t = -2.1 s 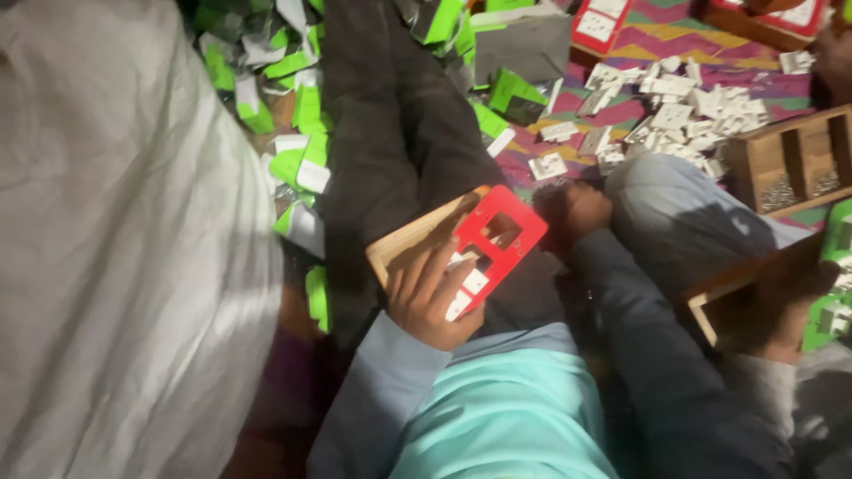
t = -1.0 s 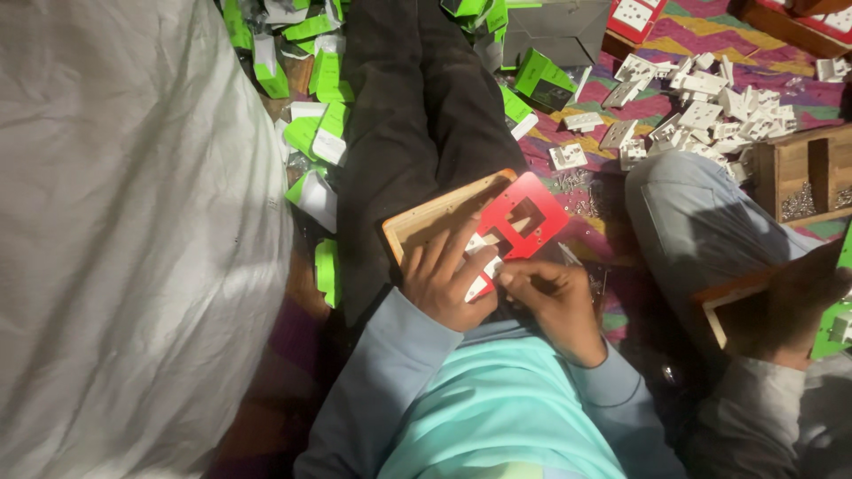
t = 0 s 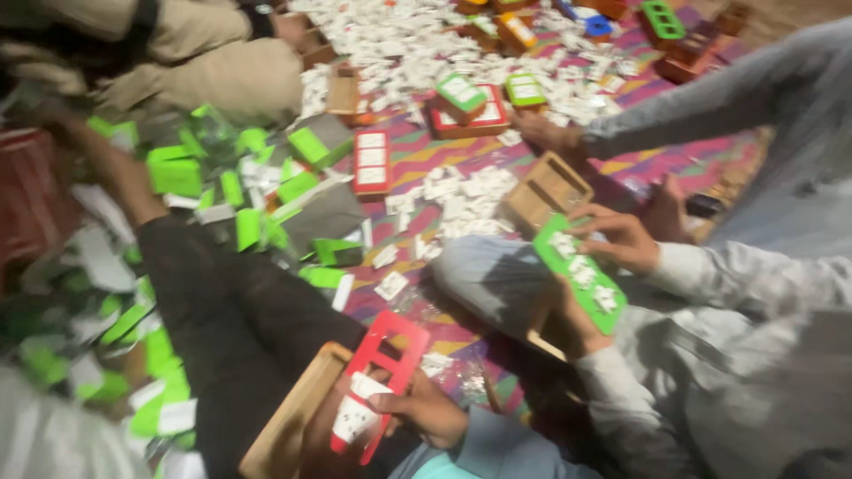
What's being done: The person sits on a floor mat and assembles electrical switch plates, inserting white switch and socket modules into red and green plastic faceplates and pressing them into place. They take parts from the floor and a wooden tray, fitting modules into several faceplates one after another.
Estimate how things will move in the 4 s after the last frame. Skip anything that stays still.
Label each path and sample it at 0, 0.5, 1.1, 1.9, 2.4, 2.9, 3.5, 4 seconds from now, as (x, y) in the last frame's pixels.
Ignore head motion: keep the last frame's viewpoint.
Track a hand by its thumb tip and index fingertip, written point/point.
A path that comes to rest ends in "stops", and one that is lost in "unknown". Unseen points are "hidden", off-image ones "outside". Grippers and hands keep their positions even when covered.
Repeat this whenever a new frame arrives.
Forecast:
red plastic faceplate: (378, 383) (375, 369) (372, 370) (369, 368) (361, 377) (370, 371) (382, 362) (367, 345)
right hand: (433, 353)/(420, 333) (553, 282)/(545, 269) (552, 276)/(536, 265) (553, 270)/(531, 259) (565, 272)/(539, 256) (578, 275)/(544, 256) (556, 279)/(541, 258) (586, 253)/(574, 243)

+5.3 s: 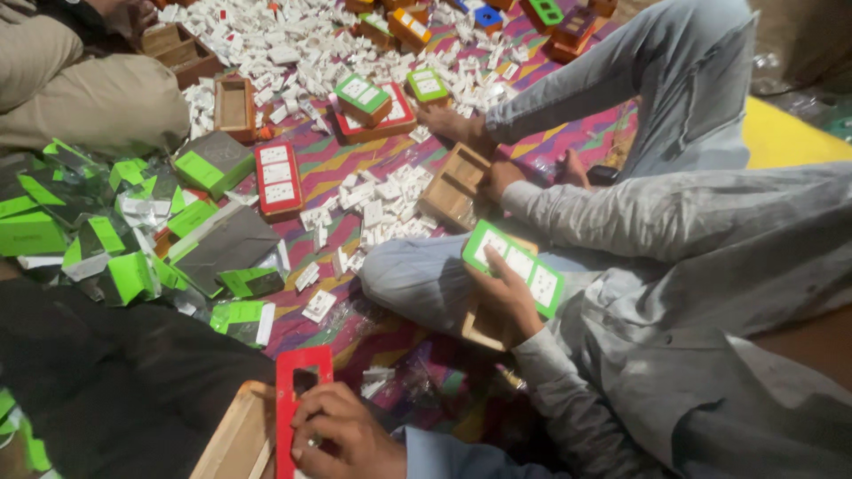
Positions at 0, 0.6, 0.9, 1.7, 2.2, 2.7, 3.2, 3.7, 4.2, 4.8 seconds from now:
red plastic faceplate: (301, 412) (288, 423) (281, 429) (281, 429) (274, 430) (279, 419) (272, 423) (271, 425) outside outside
left hand: (351, 402)/(327, 375) outside/(285, 440) outside/(288, 442) outside/(288, 441) outside/(283, 439) outside/(285, 435) outside/(288, 437) outside/(288, 443) outside outside
right hand: (483, 256)/(462, 255) (290, 449)/(285, 443) (280, 450)/(276, 441) (284, 444)/(273, 430) (275, 451)/(263, 428) (282, 450)/(266, 424) (273, 450)/(260, 426) (276, 453)/(259, 427) (302, 353)/(299, 336) (302, 300)/(314, 287)

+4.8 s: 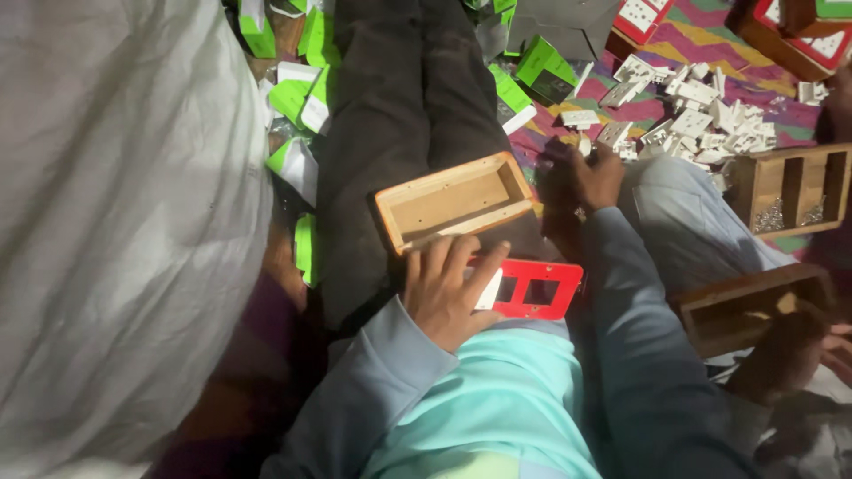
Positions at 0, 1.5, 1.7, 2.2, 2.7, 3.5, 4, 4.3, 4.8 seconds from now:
red plastic faceplate: (513, 287) (513, 282) (514, 275) (515, 278) (518, 280) (509, 268) (512, 269) (512, 274) (526, 293)
white switch module: hidden hidden hidden hidden hidden hidden hidden (614, 103) (631, 236)
left hand: (500, 315)/(503, 250) (502, 307)/(504, 246) (503, 302)/(505, 242) (507, 306)/(509, 245) (510, 306)/(513, 245) (499, 294)/(501, 232) (502, 296)/(502, 234) (501, 304)/(502, 238) (510, 321)/(515, 257)
right hand: (569, 145)/(583, 143) (641, 129)/(655, 113) (641, 133)/(646, 124) (638, 153)/(638, 141) (646, 114)/(660, 96) (610, 127)/(616, 94) (588, 108)/(613, 83) (601, 97)/(620, 74) (642, 246)/(657, 221)

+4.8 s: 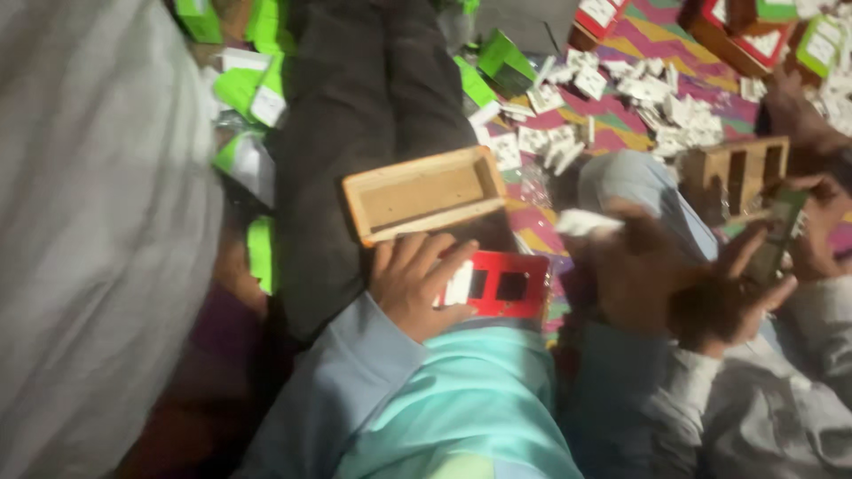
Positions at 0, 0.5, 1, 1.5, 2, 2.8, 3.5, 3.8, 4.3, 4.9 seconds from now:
white switch module: (586, 224) (501, 303) (486, 288) (517, 273) (489, 288) (485, 284) stops
left hand: (470, 312)/(473, 247) (485, 320)/(485, 250) (476, 314)/(476, 251) (482, 309)/(475, 249) (482, 290)/(476, 249) (494, 303)/(492, 264) (478, 300)/(470, 255) (483, 303)/(476, 262) stops
right hand: (596, 233)/(610, 208) (521, 293)/(508, 263) (498, 275)/(488, 244) (545, 272)/(533, 263) (493, 306)/(499, 295) (554, 229)/(562, 214) (740, 212)/(739, 202) (598, 217)/(594, 214) (580, 252)/(574, 242) (504, 282)/(504, 266)

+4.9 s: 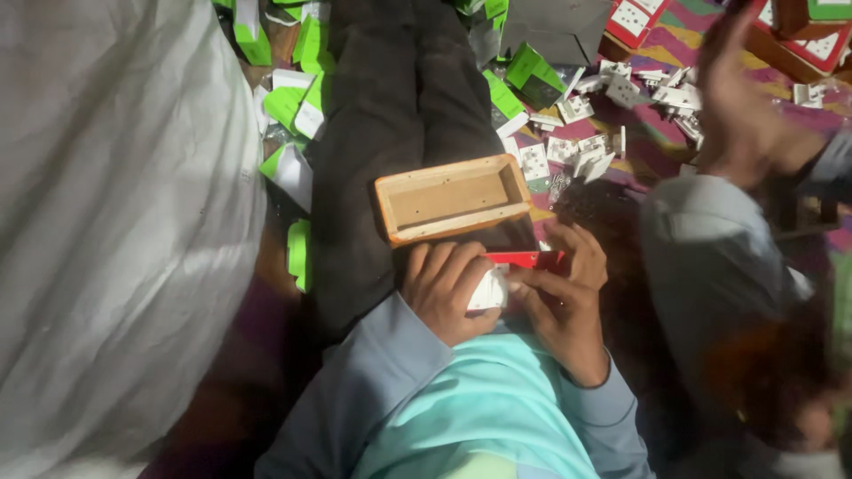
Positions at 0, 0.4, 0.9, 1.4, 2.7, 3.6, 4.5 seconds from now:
red plastic faceplate: (498, 275) (492, 272) (501, 279) (502, 283) (446, 293) (451, 314) (432, 270)
white switch module: (491, 287) (488, 289) (497, 292) (499, 295) (442, 301) (470, 310) (425, 284)
screwdriver with amber handle: hidden hidden hidden hidden (592, 258) (516, 237) (477, 313)
left hand: (493, 303)/(490, 265) (494, 299)/(487, 265) (498, 302)/(500, 264) (505, 308)/(508, 275) (424, 283)/(417, 269) (462, 314)/(467, 290) (421, 291)/(424, 268)
right hand: (515, 289)/(514, 273) (506, 279)/(511, 267) (505, 275)/(524, 266) (515, 283)/(536, 274) (602, 289)/(596, 285) (526, 261)/(521, 246) (492, 335)/(496, 309)

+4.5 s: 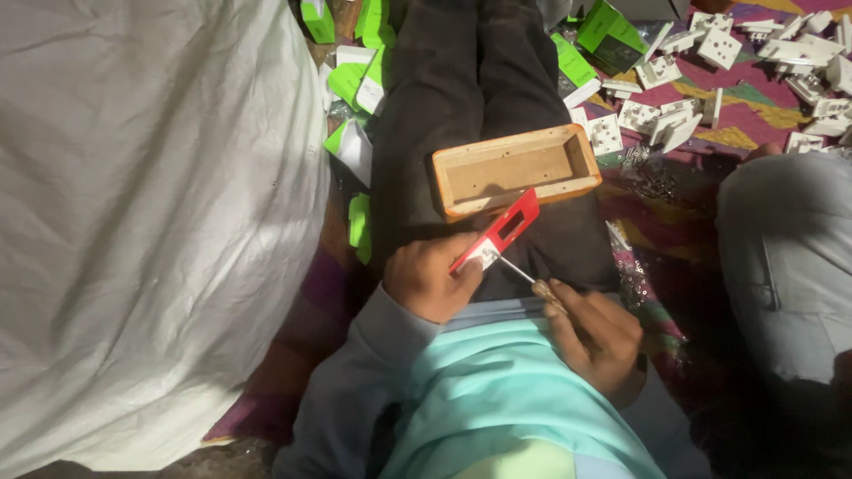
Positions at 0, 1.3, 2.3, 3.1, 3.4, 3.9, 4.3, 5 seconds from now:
red plastic faceplate: (490, 239) (508, 245) (509, 243) (511, 237) (506, 210) (497, 219) (499, 236) (498, 234)
white switch module: (483, 253) (500, 258) (502, 256) (498, 255) (495, 254) (490, 251) stops
screwdriver with amber handle: (535, 283) (547, 305) (552, 299) hidden hidden hidden (536, 287) (532, 291)
left hand: (479, 259)/(482, 237) (496, 268)/(498, 247) (486, 271)/(488, 251) outside outside outside (494, 249)/(492, 230) (481, 262)/(477, 254)
right hand: (550, 306)/(555, 280) (555, 330)/(565, 315) (546, 322)/(572, 300) outside outside outside (552, 296)/(564, 296) (534, 309)/(541, 294)

